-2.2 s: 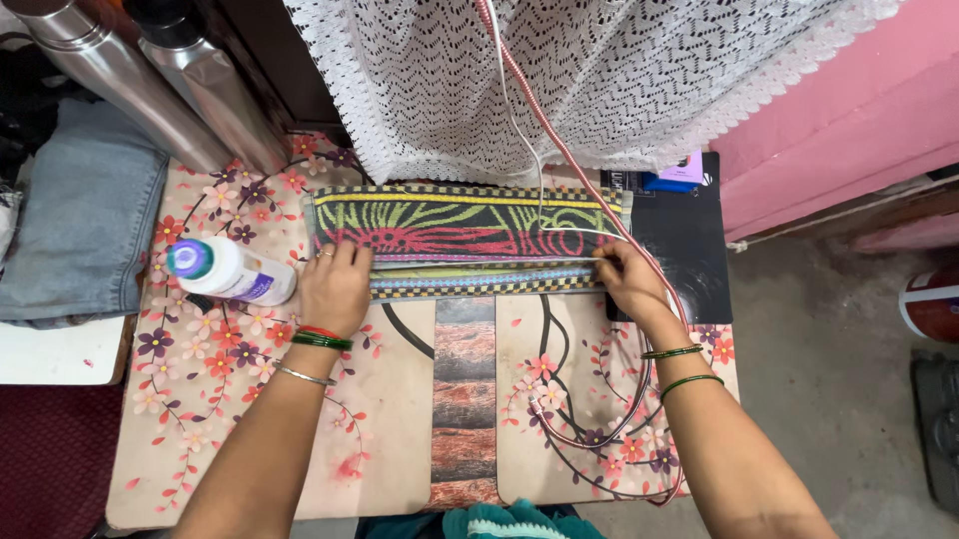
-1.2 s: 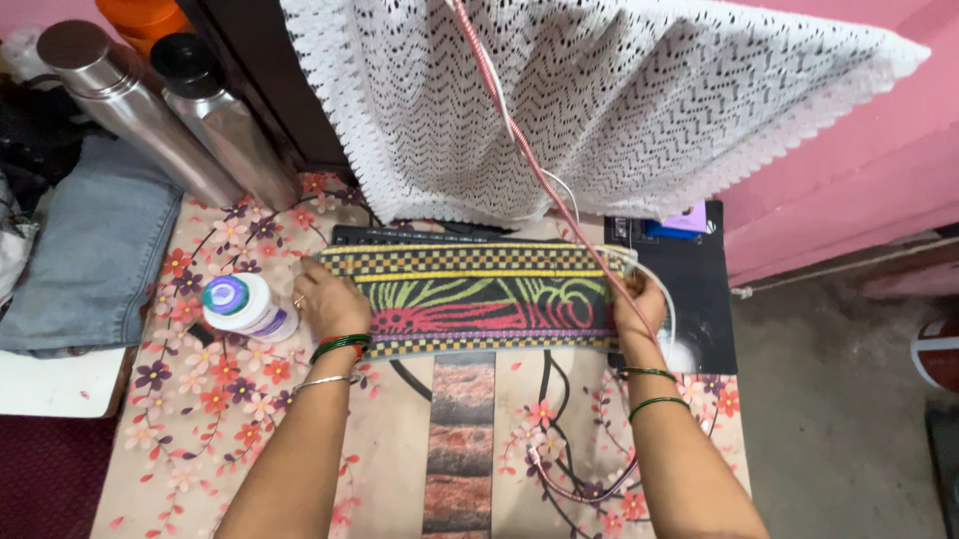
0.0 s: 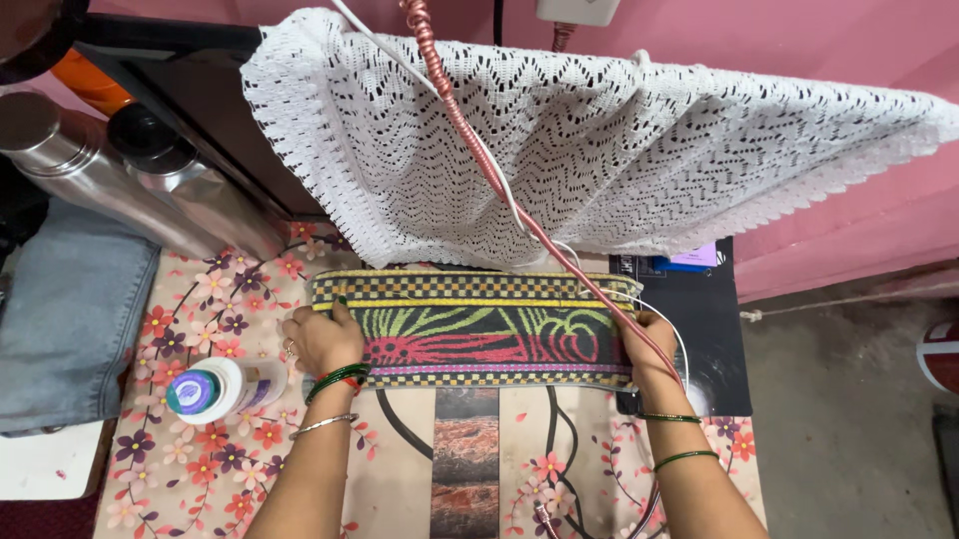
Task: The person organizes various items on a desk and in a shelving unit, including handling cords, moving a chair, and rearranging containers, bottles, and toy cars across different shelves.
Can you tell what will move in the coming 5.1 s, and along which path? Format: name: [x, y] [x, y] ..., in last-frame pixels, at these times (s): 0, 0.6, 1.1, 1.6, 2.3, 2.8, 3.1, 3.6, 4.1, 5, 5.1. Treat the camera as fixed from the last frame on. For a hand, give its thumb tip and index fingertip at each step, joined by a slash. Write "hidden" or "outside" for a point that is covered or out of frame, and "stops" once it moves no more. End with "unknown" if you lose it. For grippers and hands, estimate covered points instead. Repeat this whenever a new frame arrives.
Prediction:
dark patterned towel: [474, 331] [474, 288] [475, 289] [477, 287] [484, 309] stops
white lace cloth: [532, 157] [532, 157] [532, 157] [532, 157] [558, 164] [505, 168] [494, 176] [504, 166] [486, 171] [497, 158] [496, 158]
left hand: [340, 305]/[305, 315] [342, 255]/[305, 260] [346, 257]/[318, 248] [346, 259]/[307, 253] [318, 146]/[287, 138] [77, 64]/[102, 77] [7, 51]/outside [71, 86]/outside [59, 125]/[0, 86] [108, 45]/[120, 46] [109, 48]/[126, 59]
right hand: [616, 313]/[626, 323] [620, 267]/[631, 268] [620, 283]/[633, 286] [601, 289]/[649, 274] [653, 272]/[626, 273] outside/[958, 137] outside/[956, 147] outside outside outside/[913, 110] outside/[908, 113]

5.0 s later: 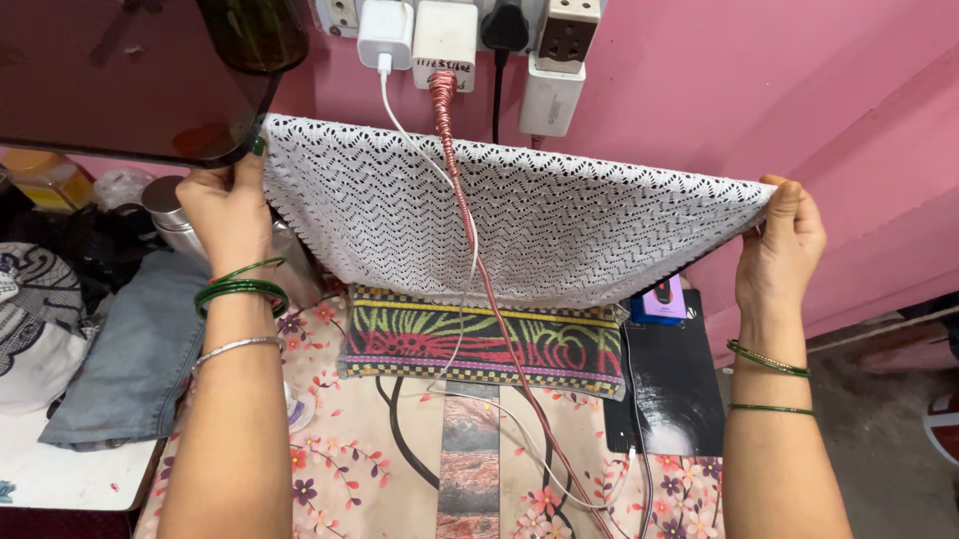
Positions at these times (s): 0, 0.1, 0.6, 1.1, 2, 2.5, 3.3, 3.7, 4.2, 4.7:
pink and white charging cables: [482, 277] [482, 277] [482, 277] [482, 277] [482, 277] [482, 277] [587, 421] [620, 400] [679, 261] [600, 119]
left hand: [258, 146]/[262, 146] [257, 148]/[262, 154] [257, 157]/[259, 166] [298, 253]/[252, 228] [355, 314]/[342, 312] [464, 387]/[450, 352] [556, 370]/[575, 404] [571, 358]/[590, 355] [612, 245]/[641, 261] [599, 130]/[634, 148]
right hand: [796, 188]/[767, 185] [796, 190]/[764, 186] [793, 180]/[761, 178] [775, 233]/[735, 232] [605, 318]/[615, 320] [557, 418]/[555, 393] [580, 484]/[576, 483] [803, 470]/[780, 448] outside outside

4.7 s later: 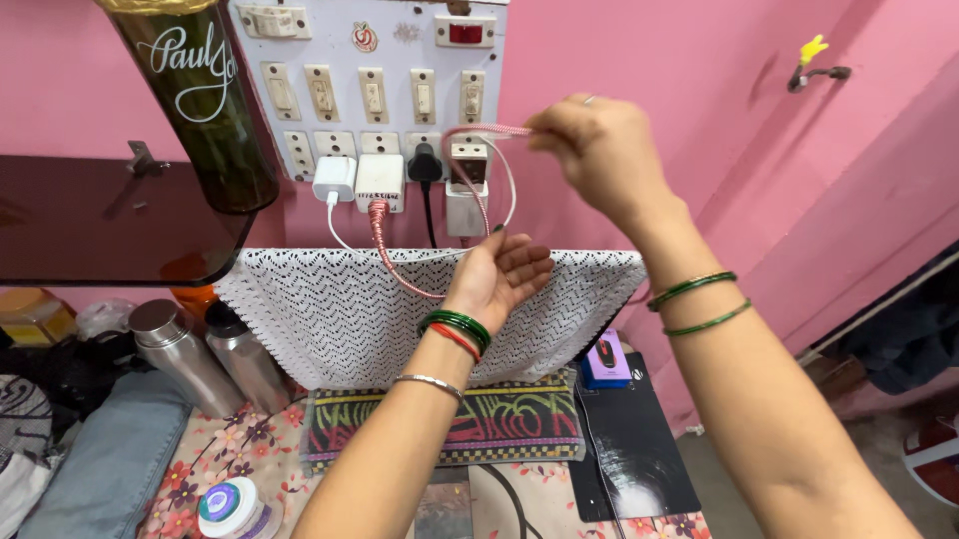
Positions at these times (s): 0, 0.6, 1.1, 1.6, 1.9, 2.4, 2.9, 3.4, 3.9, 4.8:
pink and white charging cables: [489, 225] [475, 249] [486, 215] [451, 211] [458, 214] [454, 217] [453, 228] [435, 210] [401, 253] hidden
left hand: [498, 231]/[527, 241] [508, 322]/[502, 285] [476, 266]/[476, 253] [495, 237]/[506, 242] [502, 250]/[506, 248] [415, 260]/[416, 239] [421, 260]/[422, 241] [438, 265]/[433, 240] [426, 299]/[418, 267] [509, 432]/[504, 397]
right hand: [536, 134]/[538, 124] [480, 240]/[472, 234] [512, 232]/[505, 230] [507, 246]/[494, 238] [500, 174]/[503, 161] [506, 190]/[504, 192] [499, 218]/[499, 214] [449, 234]/[448, 227] [400, 240]/[425, 255] [577, 409]/[575, 424]

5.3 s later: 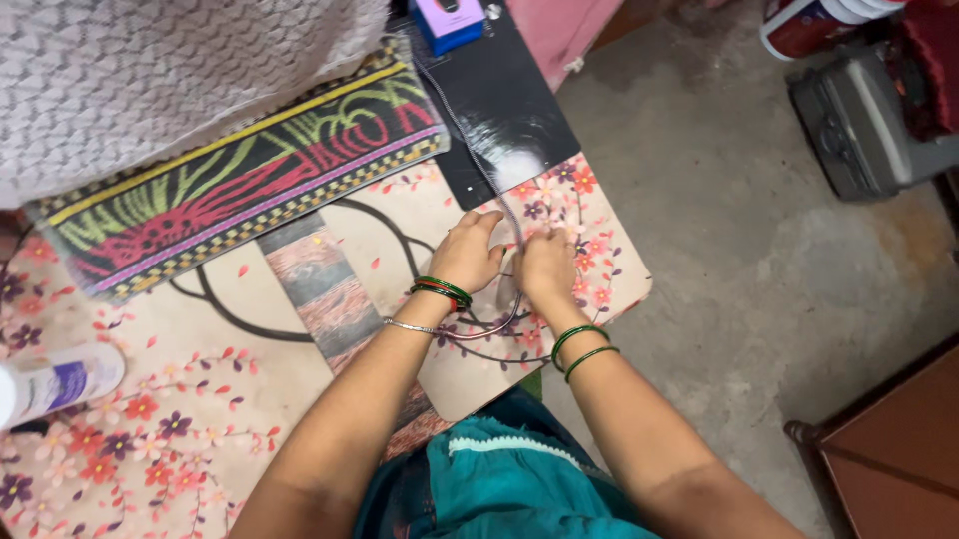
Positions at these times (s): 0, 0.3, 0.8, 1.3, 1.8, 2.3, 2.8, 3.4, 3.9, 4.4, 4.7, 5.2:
dark purple cable: [514, 232] [560, 182] hidden hidden outside outside outside hidden hidden hidden hidden hidden
purple and blue mouse box: [448, 18] [448, 18] [448, 18] [448, 18] [448, 18] [448, 18] [448, 18] [448, 18] [448, 18] [451, 2] [474, 60] [477, 80]
left hand: [499, 250]/[499, 214] [511, 215]/[533, 183] outside outside outside outside outside outside outside [450, 120]/[447, 120] [451, 172]/[447, 161] [446, 205]/[435, 157]
right hand: [515, 258]/[542, 238] [525, 217]/[536, 216] [560, 52]/[557, 55] outside outside outside outside outside outside [450, 58]/outside [472, 111]/[486, 51] [464, 190]/[466, 152]

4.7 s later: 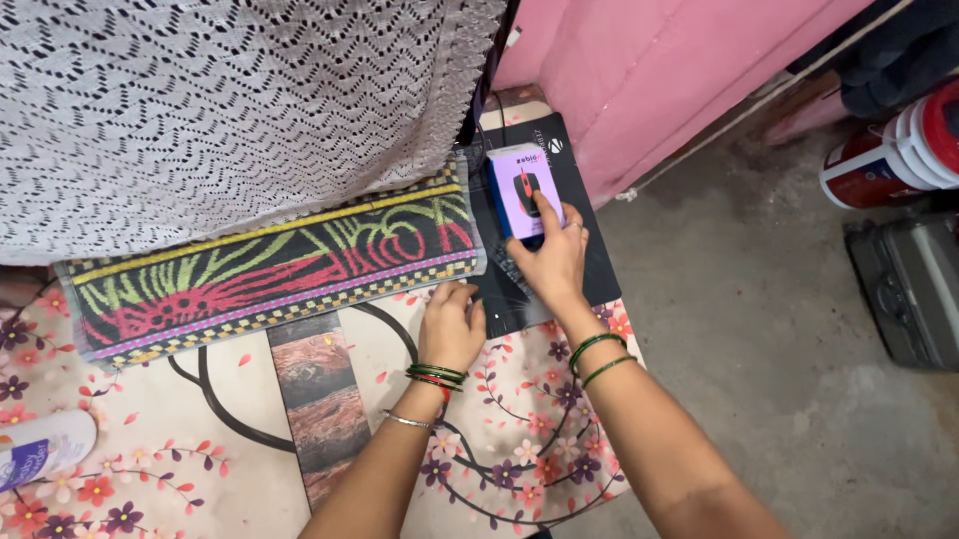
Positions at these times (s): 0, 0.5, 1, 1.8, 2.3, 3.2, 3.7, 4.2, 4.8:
white bottle with teal cap: [42, 449] [42, 449] [42, 449] [42, 449] [42, 449] [42, 449] outside outside outside
left hand: [478, 304]/[476, 290] [466, 335]/[464, 287] [468, 344]/[476, 290] [461, 343]/[464, 292] [441, 350]/[440, 300] outside outside outside outside
right hand: [512, 244]/[538, 192] [487, 329]/[497, 290] [495, 344]/[512, 298] [653, 312]/[705, 320] [560, 306]/[590, 283] [99, 494]/[96, 437] outside outside/[1, 425] outside/[91, 477]

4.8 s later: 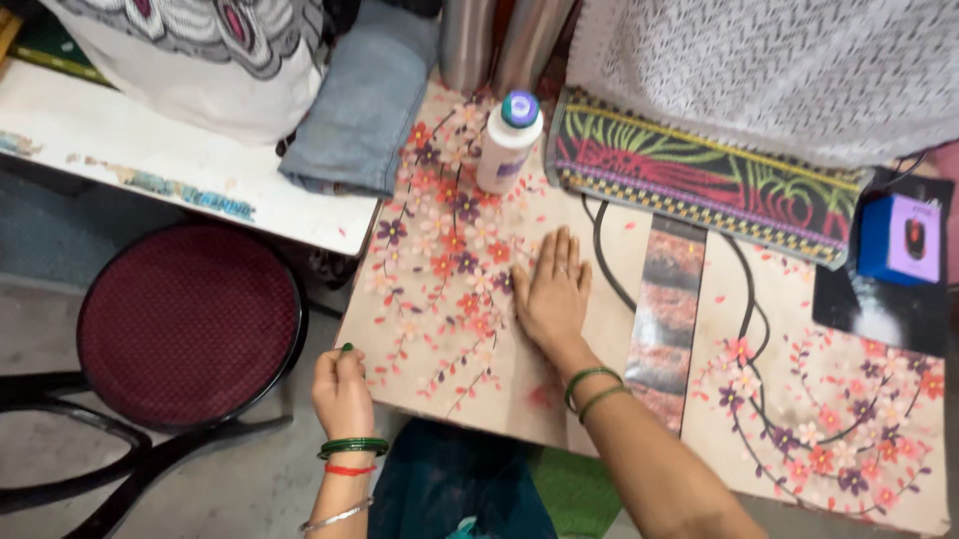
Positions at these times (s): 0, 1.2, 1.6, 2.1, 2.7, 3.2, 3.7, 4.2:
small black clip: hidden hidden hidden hidden [543, 407] [684, 315] hidden hidden
left hand: [348, 357]/[357, 359] [346, 329]/[355, 311] [354, 316]/[363, 304] [345, 313]/[381, 325] [525, 361]/[528, 381] [636, 253]/[639, 261] [650, 184]/[652, 205] [648, 186]/[653, 200]
right hand: [513, 267]/[547, 232] [536, 314]/[577, 294] [391, 371]/[408, 334] [346, 384]/[351, 352] [541, 404]/[542, 391] [696, 313]/[699, 313] [704, 232]/[706, 237] [693, 223]/[695, 221]

